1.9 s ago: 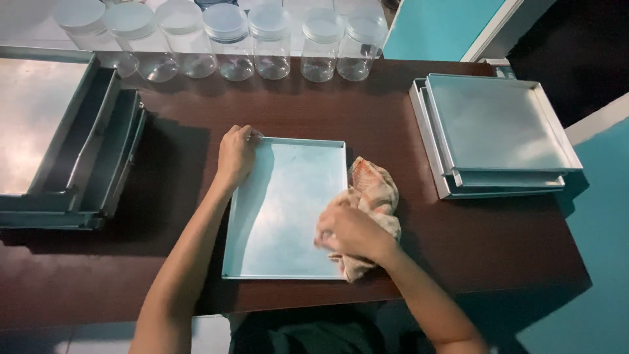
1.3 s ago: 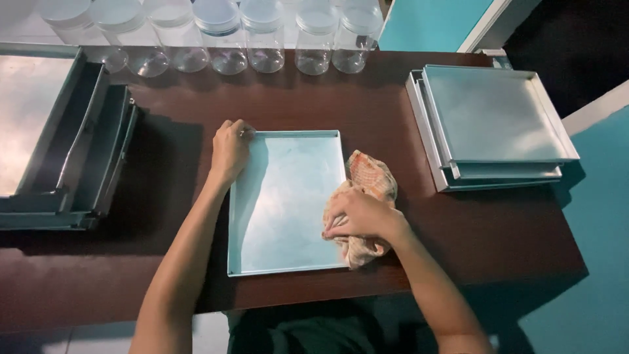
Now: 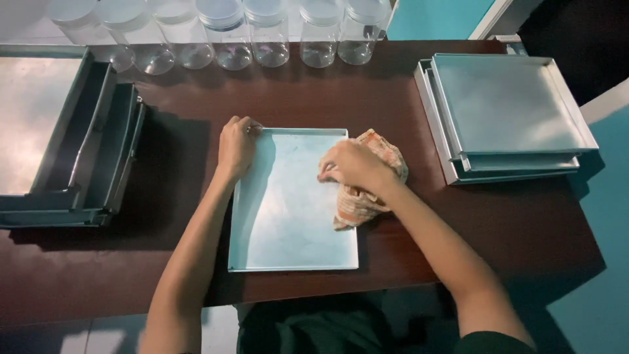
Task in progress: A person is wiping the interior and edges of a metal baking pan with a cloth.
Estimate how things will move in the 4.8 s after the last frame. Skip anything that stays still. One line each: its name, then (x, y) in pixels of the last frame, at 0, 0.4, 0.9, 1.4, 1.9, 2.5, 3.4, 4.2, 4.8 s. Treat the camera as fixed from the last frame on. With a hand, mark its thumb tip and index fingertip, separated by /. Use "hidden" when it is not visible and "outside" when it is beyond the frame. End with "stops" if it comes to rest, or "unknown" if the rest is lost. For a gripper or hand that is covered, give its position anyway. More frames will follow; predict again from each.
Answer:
shallow rectangular metal baking pan: (294, 197) (295, 196) (297, 197) (300, 199) (298, 198) (301, 197) (302, 198) (305, 199) (310, 197)
beige and orange checked cloth: (368, 179) (368, 175) (370, 176) (371, 172) (370, 173) (371, 169) (363, 168) (352, 164) (355, 159)
right hand: (323, 181)/(324, 177) (319, 184)/(323, 179) (324, 172)/(329, 168) (319, 152)/(325, 152) (309, 174)/(311, 171) (315, 152)/(320, 151) (280, 165)/(285, 163) (273, 150)/(264, 155) (285, 156)/(275, 156)

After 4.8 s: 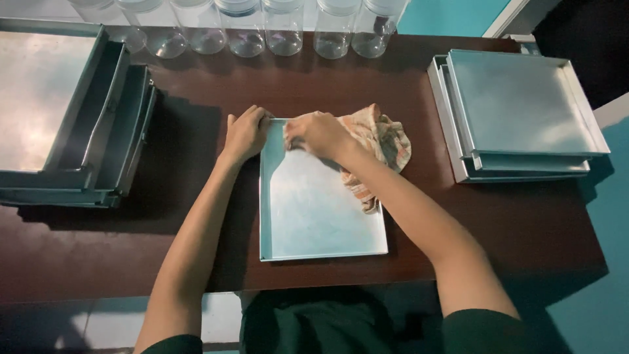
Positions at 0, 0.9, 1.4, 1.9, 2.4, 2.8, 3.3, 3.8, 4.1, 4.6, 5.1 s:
shallow rectangular metal baking pan: (318, 187) (316, 191) (318, 191) (319, 189) (317, 191) (315, 193) (318, 192) (315, 194) (313, 195) (316, 196) (310, 200)
beige and orange checked cloth: (367, 150) (363, 156) (363, 155) (361, 154) (365, 157) (368, 161) (366, 157) (367, 161) (370, 164) (369, 159) (364, 167)
right hand: (296, 145)/(286, 144) (289, 134)/(289, 137) (284, 154)/(274, 151) (291, 158)/(285, 162) (300, 144)/(302, 139) (307, 149)/(308, 140) (298, 144)/(299, 143) (298, 149)/(298, 149) (320, 149)/(322, 147) (303, 139)/(302, 142) (301, 168)/(299, 168)

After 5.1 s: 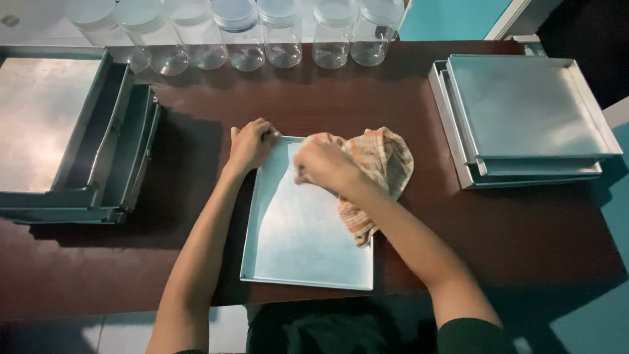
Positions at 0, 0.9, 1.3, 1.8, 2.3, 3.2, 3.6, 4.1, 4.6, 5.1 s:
shallow rectangular metal baking pan: (313, 210) (310, 208) (304, 207) (307, 201) (310, 196) (304, 194) (302, 191) (290, 195) (290, 191) (293, 190)
left hand: (273, 134)/(276, 138) (270, 135)/(275, 136) (267, 131)/(271, 134) (267, 131)/(270, 132) (266, 129)/(267, 130) (262, 127)/(262, 129) (255, 127)/(260, 128) (250, 129)/(255, 129) (242, 127)/(247, 125) (247, 128)/(248, 126)
right hand: (304, 179)/(301, 179) (325, 186)/(324, 183) (329, 196)/(325, 189) (331, 178)/(332, 173) (322, 161)/(325, 160) (300, 164)/(302, 164) (304, 161)/(303, 162) (297, 193)/(297, 190) (307, 209)/(306, 203) (311, 189)/(310, 184)

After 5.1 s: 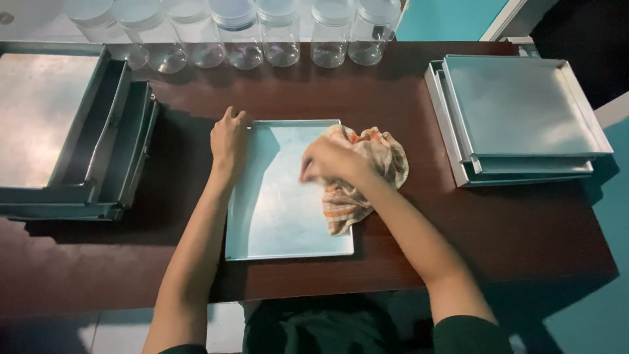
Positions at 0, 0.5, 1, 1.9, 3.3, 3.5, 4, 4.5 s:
beige and orange checked cloth: (359, 173) (353, 166) (343, 165) (337, 166) (340, 172) (336, 176) (340, 175) (323, 192)
right hand: (307, 187)/(306, 182) (295, 155)/(280, 156) (280, 161)/(264, 165) (258, 193)/(249, 194) (274, 176)/(254, 175) (264, 204)/(240, 194) (279, 183)/(250, 180) (272, 236)/(240, 223)

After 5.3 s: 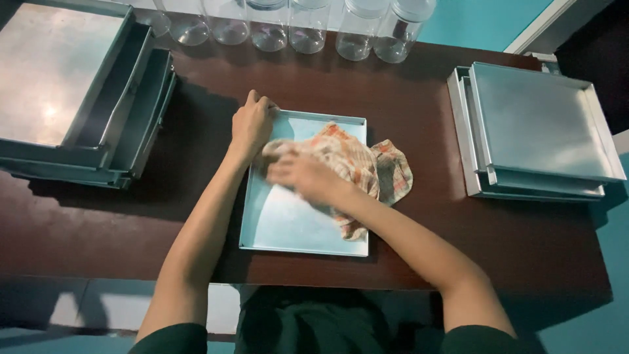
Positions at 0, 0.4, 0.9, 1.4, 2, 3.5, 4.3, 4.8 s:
beige and orange checked cloth: (341, 173) (340, 175) (342, 175) (346, 175) (348, 171) (350, 158) (344, 139) (333, 171)
right hand: (288, 189)/(264, 179) (296, 229)/(280, 222) (297, 214)/(289, 217) (295, 192)/(296, 193) (278, 197)/(277, 201) (310, 187)/(299, 184) (282, 149)/(280, 140) (306, 230)/(280, 231)

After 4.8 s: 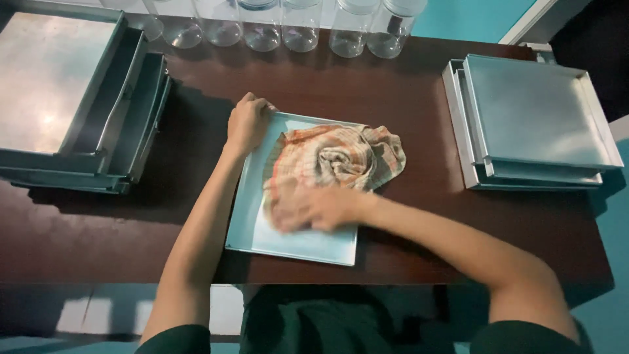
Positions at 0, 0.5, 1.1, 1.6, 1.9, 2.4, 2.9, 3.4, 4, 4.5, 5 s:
beige and orange checked cloth: (329, 168) (337, 157) (344, 140) (346, 150) (340, 159) (341, 163) (335, 172) (327, 165) (338, 143) (338, 147) (351, 147)
right hand: (304, 228)/(278, 230) (286, 222)/(260, 217) (278, 184)/(261, 175) (289, 232)/(270, 207) (306, 213)/(309, 218) (319, 225)/(312, 220) (313, 240)/(314, 249) (279, 226)/(271, 224) (272, 158)/(274, 152) (325, 194)/(330, 191) (316, 164)/(312, 147)

